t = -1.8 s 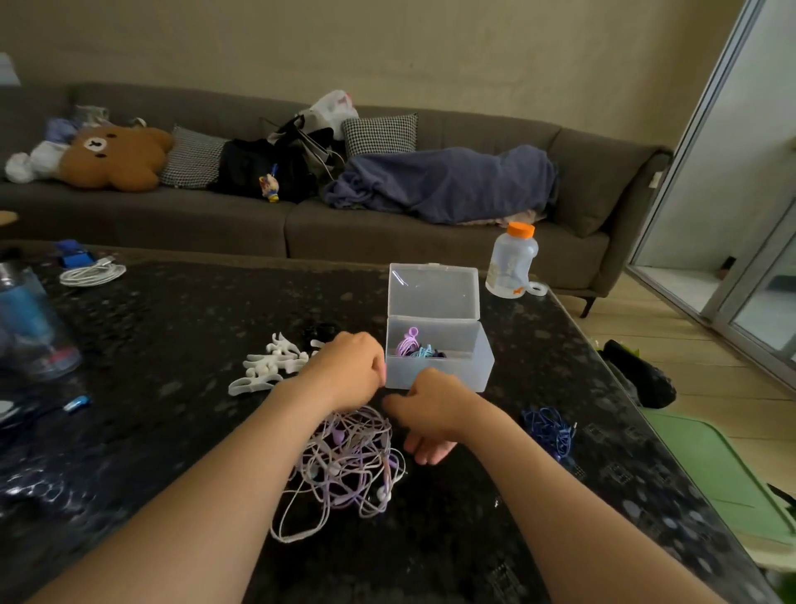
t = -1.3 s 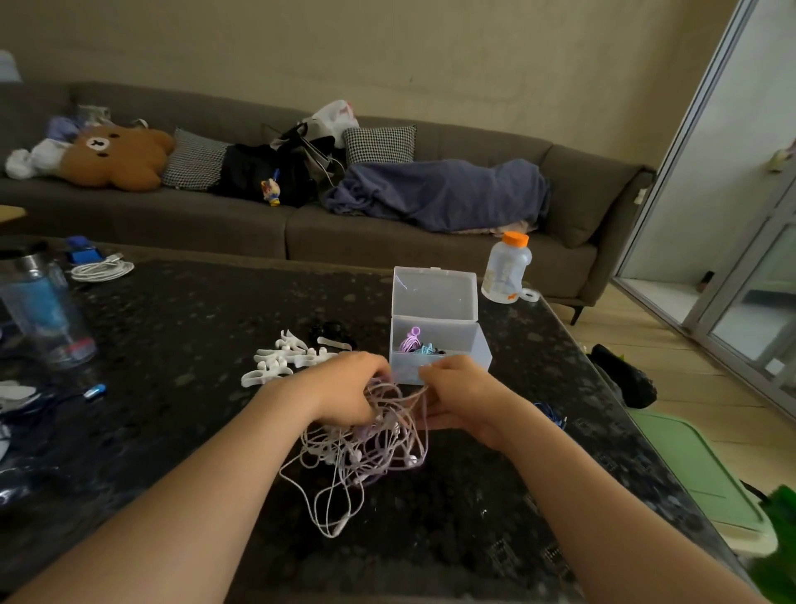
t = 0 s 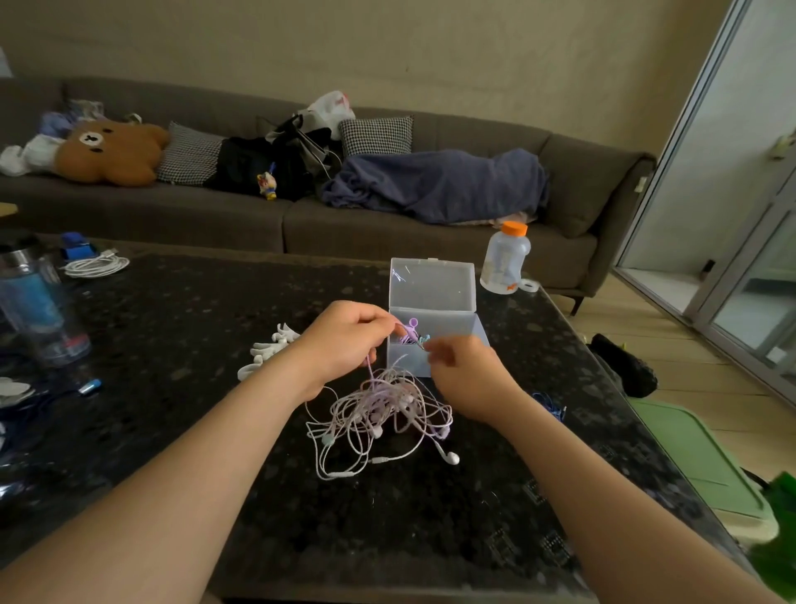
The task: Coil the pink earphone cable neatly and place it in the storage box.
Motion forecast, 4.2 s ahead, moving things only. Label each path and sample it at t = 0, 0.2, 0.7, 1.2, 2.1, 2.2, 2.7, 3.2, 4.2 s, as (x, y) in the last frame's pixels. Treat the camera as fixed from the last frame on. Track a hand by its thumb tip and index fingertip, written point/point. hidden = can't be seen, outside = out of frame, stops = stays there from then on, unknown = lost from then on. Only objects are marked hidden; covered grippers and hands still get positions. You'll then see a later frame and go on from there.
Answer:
tangled bunch of white earphones: (379, 413) (385, 416) (377, 427) (394, 411) (402, 416) (401, 418) (401, 416) (407, 417) (395, 403)
pinkish-purple earphone cable: (392, 386) (392, 375) (400, 378) (411, 377) (414, 353) (411, 353) (429, 322) (462, 326) (426, 331)
left hand: (387, 319)/(409, 331) (394, 307)/(417, 315) (397, 313)/(403, 324) (409, 375)/(407, 370) (389, 275)/(396, 278) (401, 273)/(405, 281) (406, 281)/(395, 285) (422, 362)/(433, 363) (413, 336)/(430, 325)
right hand: (437, 369)/(427, 345) (408, 355)/(403, 335) (382, 405)/(387, 404) (418, 343)/(427, 380) (440, 377)/(456, 390) (435, 374)/(435, 382) (432, 318)/(415, 333) (491, 296)/(470, 296) (432, 343)/(434, 359)

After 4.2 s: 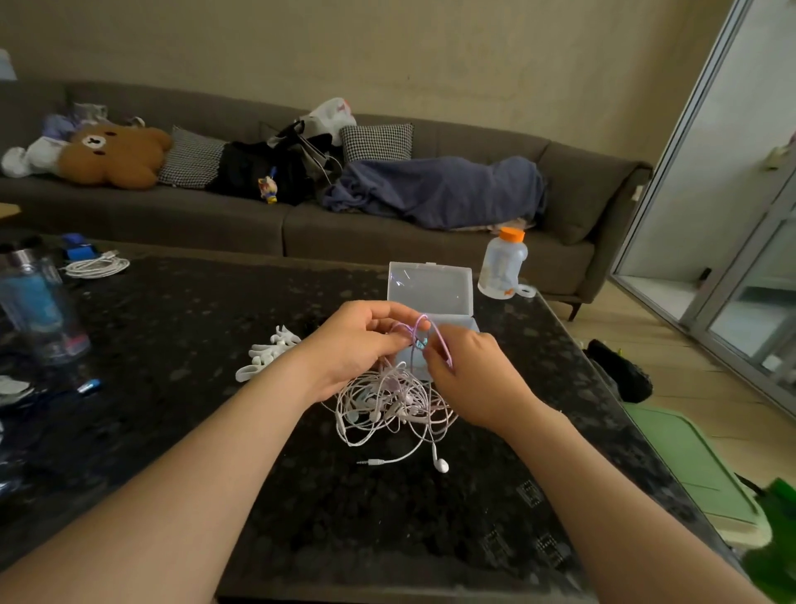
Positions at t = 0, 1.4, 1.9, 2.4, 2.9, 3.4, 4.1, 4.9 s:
tangled bunch of white earphones: (392, 405) (390, 410) (396, 417) (394, 418) (369, 410) (378, 412) (383, 418) (386, 418)
pinkish-purple earphone cable: (423, 334) (421, 392) (421, 401) (471, 348) (392, 400) (345, 448) (390, 414) (399, 408)
left hand: (410, 339)/(427, 328) (370, 295)/(393, 268) (389, 309)/(421, 262) (388, 347)/(399, 277) (377, 339)/(370, 374) (350, 365)/(369, 381) (353, 381)/(357, 390) (342, 386)/(346, 389)
right hand: (429, 347)/(431, 362) (479, 342)/(473, 340) (424, 376)/(426, 350) (503, 259)/(481, 269) (408, 389)/(404, 420) (423, 401)/(426, 418) (434, 405)/(435, 417) (463, 345)/(460, 355)

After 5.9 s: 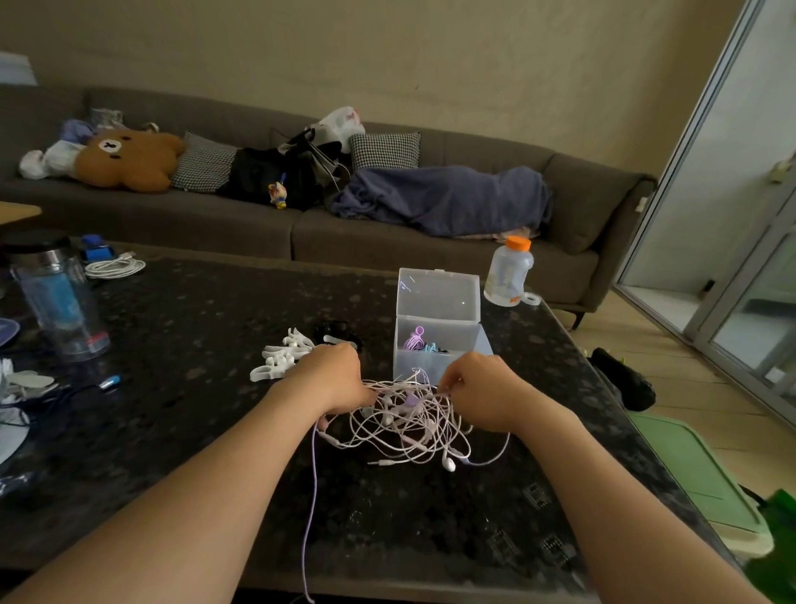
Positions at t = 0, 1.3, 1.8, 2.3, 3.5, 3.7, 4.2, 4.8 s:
tangled bunch of white earphones: (400, 421) (404, 424) (406, 424) (404, 423) (394, 426) (393, 427) (386, 431) (367, 409)
pinkish-purple earphone cable: (413, 401) (439, 313) (486, 305) (409, 389) (473, 464) (474, 460) (467, 439) (483, 406)
left hand: (372, 391)/(351, 388) (440, 383)/(450, 327) (410, 352)/(418, 381) (423, 332)/(425, 361) (392, 388)/(385, 379) (389, 391)/(407, 373) (385, 422)/(386, 387) (372, 396)/(346, 298)
right hand: (452, 389)/(440, 392) (535, 278)/(507, 280) (524, 276)/(506, 276) (440, 336)/(445, 355) (499, 430)/(504, 409) (477, 430)/(471, 416) (451, 394)/(456, 407) (476, 344)/(461, 354)

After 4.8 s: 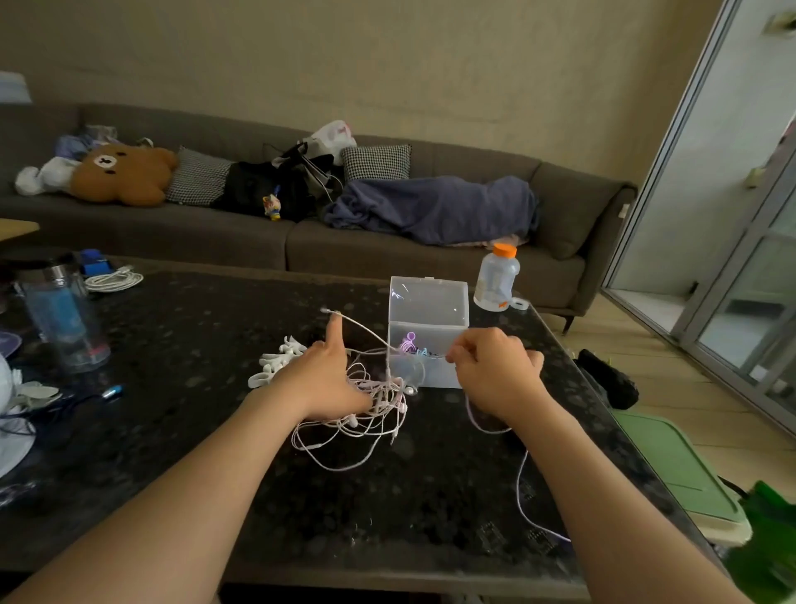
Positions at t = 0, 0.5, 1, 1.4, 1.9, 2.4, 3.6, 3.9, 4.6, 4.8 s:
tangled bunch of white earphones: (361, 411) (402, 402) (406, 427) (402, 424) (392, 427) (388, 411) (392, 404) (392, 406) (384, 416) (385, 424)
pinkish-purple earphone cable: (470, 405) (459, 322) (452, 320) (471, 285) (493, 314) (489, 319) (482, 306) (477, 395) (449, 398) (452, 399)
left hand: (365, 399)/(340, 306) (405, 358)/(349, 372) (414, 349)/(425, 382) (427, 363)/(401, 384) (395, 331)/(399, 368) (397, 331)/(404, 335) (401, 360)/(401, 376) (401, 353)/(408, 360) (400, 343)/(409, 356) (392, 356)/(410, 362)
right hand: (462, 347)/(449, 356) (505, 283)/(485, 292) (511, 268)/(492, 278) (536, 259)/(515, 261) (585, 285)/(559, 285) (564, 278)/(539, 282) (571, 281)/(552, 280) (449, 296)/(452, 289) (437, 333)/(430, 349) (419, 333)/(418, 342)

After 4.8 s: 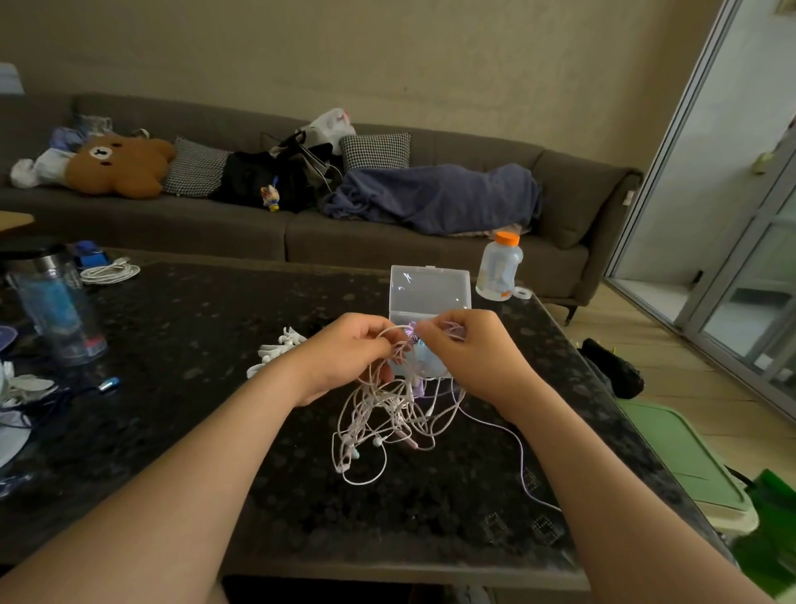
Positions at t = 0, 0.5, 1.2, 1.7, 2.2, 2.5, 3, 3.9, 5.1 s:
tangled bunch of white earphones: (386, 415) (384, 415) (386, 423) (375, 427) (357, 418) (359, 430) (369, 428) (349, 414) (364, 405)
pinkish-purple earphone cable: (454, 389) (455, 394) (455, 404) (467, 385) (459, 371) (460, 384) (450, 356) (491, 307) (420, 306)
left hand: (393, 345)/(411, 351) (413, 351)/(415, 350) (414, 356)/(412, 362) (408, 372)/(420, 375) (353, 367)/(378, 346) (402, 392)/(426, 365) (427, 368)/(418, 369) (364, 354)/(375, 358) (407, 329)/(348, 321)
right hand: (420, 322)/(419, 331) (425, 322)/(420, 326) (430, 315)/(423, 325) (452, 296)/(444, 303) (467, 311)/(450, 299) (444, 323)/(445, 295) (492, 262)/(494, 237) (547, 253)/(551, 236) (439, 276)/(428, 293)

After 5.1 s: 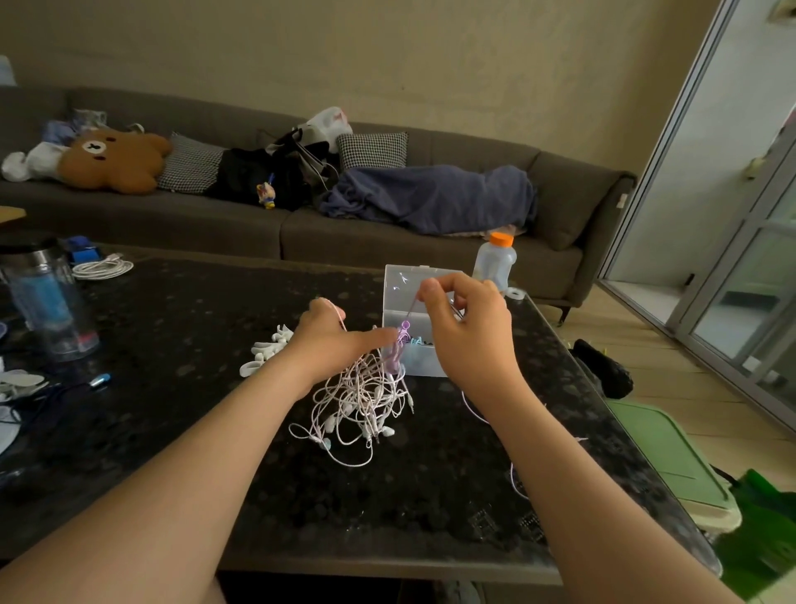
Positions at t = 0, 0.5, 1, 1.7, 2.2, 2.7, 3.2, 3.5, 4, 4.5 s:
tangled bunch of white earphones: (356, 402) (364, 414) (362, 423) (371, 421) (373, 425) (375, 428) stops
pinkish-purple earphone cable: (413, 305) (416, 302) (432, 299) (446, 298) (443, 306) (443, 314) (440, 319) (435, 323) (452, 343) (452, 362)
left hand: (400, 327)/(341, 319) (402, 353)/(415, 355) (411, 375)/(399, 363) (411, 366)/(400, 337) (407, 354)/(415, 345) (415, 365)/(429, 369) (430, 383)/(437, 387) (386, 375)/(411, 394) (420, 381)/(420, 385) (428, 326)/(428, 333)
right hand: (431, 276)/(420, 292) (437, 272)/(425, 285) (452, 272)/(441, 284) (472, 268)/(461, 282) (468, 269)/(458, 283) (467, 266)/(457, 283) (466, 278)/(455, 291) (457, 282)/(450, 297) (470, 286)/(460, 301) (441, 285)/(433, 300)

